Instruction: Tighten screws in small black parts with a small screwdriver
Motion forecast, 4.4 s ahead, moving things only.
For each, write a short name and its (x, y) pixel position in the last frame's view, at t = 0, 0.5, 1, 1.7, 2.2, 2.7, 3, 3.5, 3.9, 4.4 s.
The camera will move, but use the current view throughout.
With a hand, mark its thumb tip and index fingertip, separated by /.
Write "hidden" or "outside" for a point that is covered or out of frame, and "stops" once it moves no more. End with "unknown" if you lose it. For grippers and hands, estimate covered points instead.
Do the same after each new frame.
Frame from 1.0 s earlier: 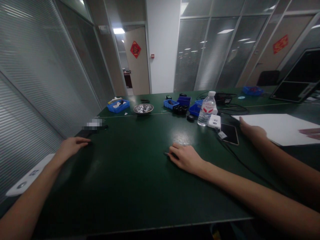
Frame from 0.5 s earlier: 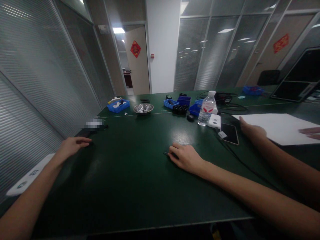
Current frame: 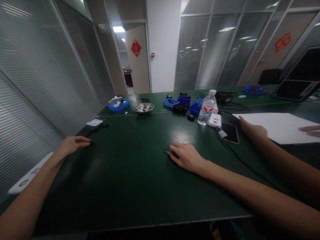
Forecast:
small black plastic part: hidden hidden hidden hidden hidden hidden (92, 142) (92, 142) (153, 149) (157, 150)
left hand: (88, 143)/(88, 141) (89, 144)/(87, 142) (87, 144)/(88, 143) (87, 143)/(90, 143) (87, 143)/(90, 144) (88, 143)/(91, 143) (88, 143)/(90, 143) (91, 142)/(90, 142) (128, 151)/(133, 145) (159, 153)/(161, 151)

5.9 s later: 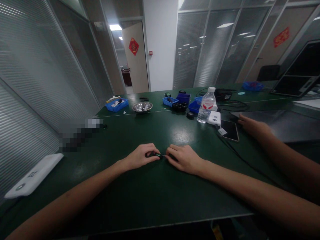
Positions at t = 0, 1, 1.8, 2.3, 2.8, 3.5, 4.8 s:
small black plastic part: (154, 155) (154, 156) (154, 156) (157, 156) (157, 157) (161, 156) (157, 154)
left hand: (159, 159)/(161, 157) (158, 159)/(161, 157) (158, 159)/(163, 156) (158, 159)/(165, 154) (158, 159)/(166, 154) (160, 158)/(168, 152) (161, 154)/(164, 152)

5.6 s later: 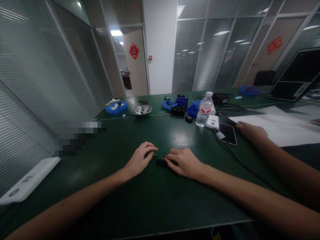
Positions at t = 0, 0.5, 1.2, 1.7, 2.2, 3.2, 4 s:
small screwdriver: (165, 159) (167, 150) stops
small black plastic part: (160, 161) (154, 164) (127, 149) (88, 145) hidden hidden hidden
left hand: (154, 154)/(160, 151) (154, 167)/(155, 163) (125, 152)/(128, 149) (87, 147)/(87, 145) unknown
right hand: (168, 160)/(167, 161) (170, 153)/(168, 154) stops

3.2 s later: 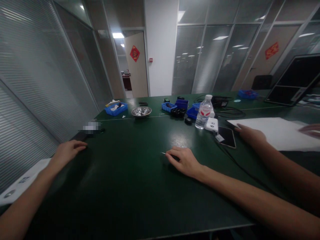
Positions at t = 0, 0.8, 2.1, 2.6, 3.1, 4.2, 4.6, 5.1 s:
small screwdriver: (166, 154) (165, 154) (165, 154) (163, 159) (164, 161) (163, 160) (163, 159) (162, 163)
left hand: (85, 146)/(86, 145) (84, 147)/(84, 148) (90, 147)/(89, 147) (160, 164)/(159, 159) (158, 164)/(160, 158) (157, 163)/(160, 160) (156, 162)/(158, 160) (156, 166)/(158, 161)
right hand: (168, 156)/(166, 157) (168, 156)/(165, 157) (167, 158)/(164, 158) (166, 162)/(166, 160) (167, 164)/(167, 163) (166, 163)/(165, 163) (166, 164)/(166, 163) (165, 166)/(165, 165)

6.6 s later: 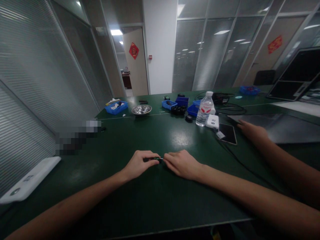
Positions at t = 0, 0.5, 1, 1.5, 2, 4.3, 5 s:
small screwdriver: (163, 159) (163, 159) (163, 158) (163, 161) hidden hidden (169, 155)
small black plastic part: (154, 159) (154, 160) (154, 159) (156, 163) hidden (86, 145) hidden
left hand: (158, 163)/(162, 160) (159, 164)/(163, 162) (160, 162)/(163, 161) (163, 167)/(165, 167) (161, 162)/(165, 166) (88, 146)/(90, 143) (86, 145)/(86, 144)
right hand: (166, 163)/(167, 163) (166, 164)/(168, 165) (165, 162)/(166, 163) (165, 166)/(167, 165) (165, 165)/(166, 164) (187, 163)/(180, 157) (171, 159)/(168, 155)

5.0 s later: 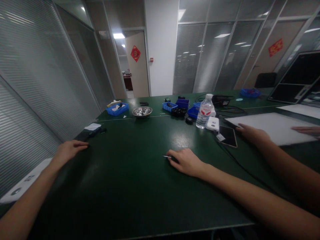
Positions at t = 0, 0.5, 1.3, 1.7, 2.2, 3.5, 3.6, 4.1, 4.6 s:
left hand: (87, 146)/(86, 145) (85, 146)/(85, 145) (85, 147)/(87, 146) (89, 147)/(90, 146) (152, 163)/(156, 163) (161, 165)/(163, 162) stops
right hand: (171, 161)/(167, 157) (171, 161)/(168, 157) (170, 161)/(168, 157) (170, 161)/(168, 157) (170, 161)/(168, 157) (170, 165)/(170, 163) (170, 165)/(170, 163) (170, 166)/(171, 167) (169, 166)/(169, 167)

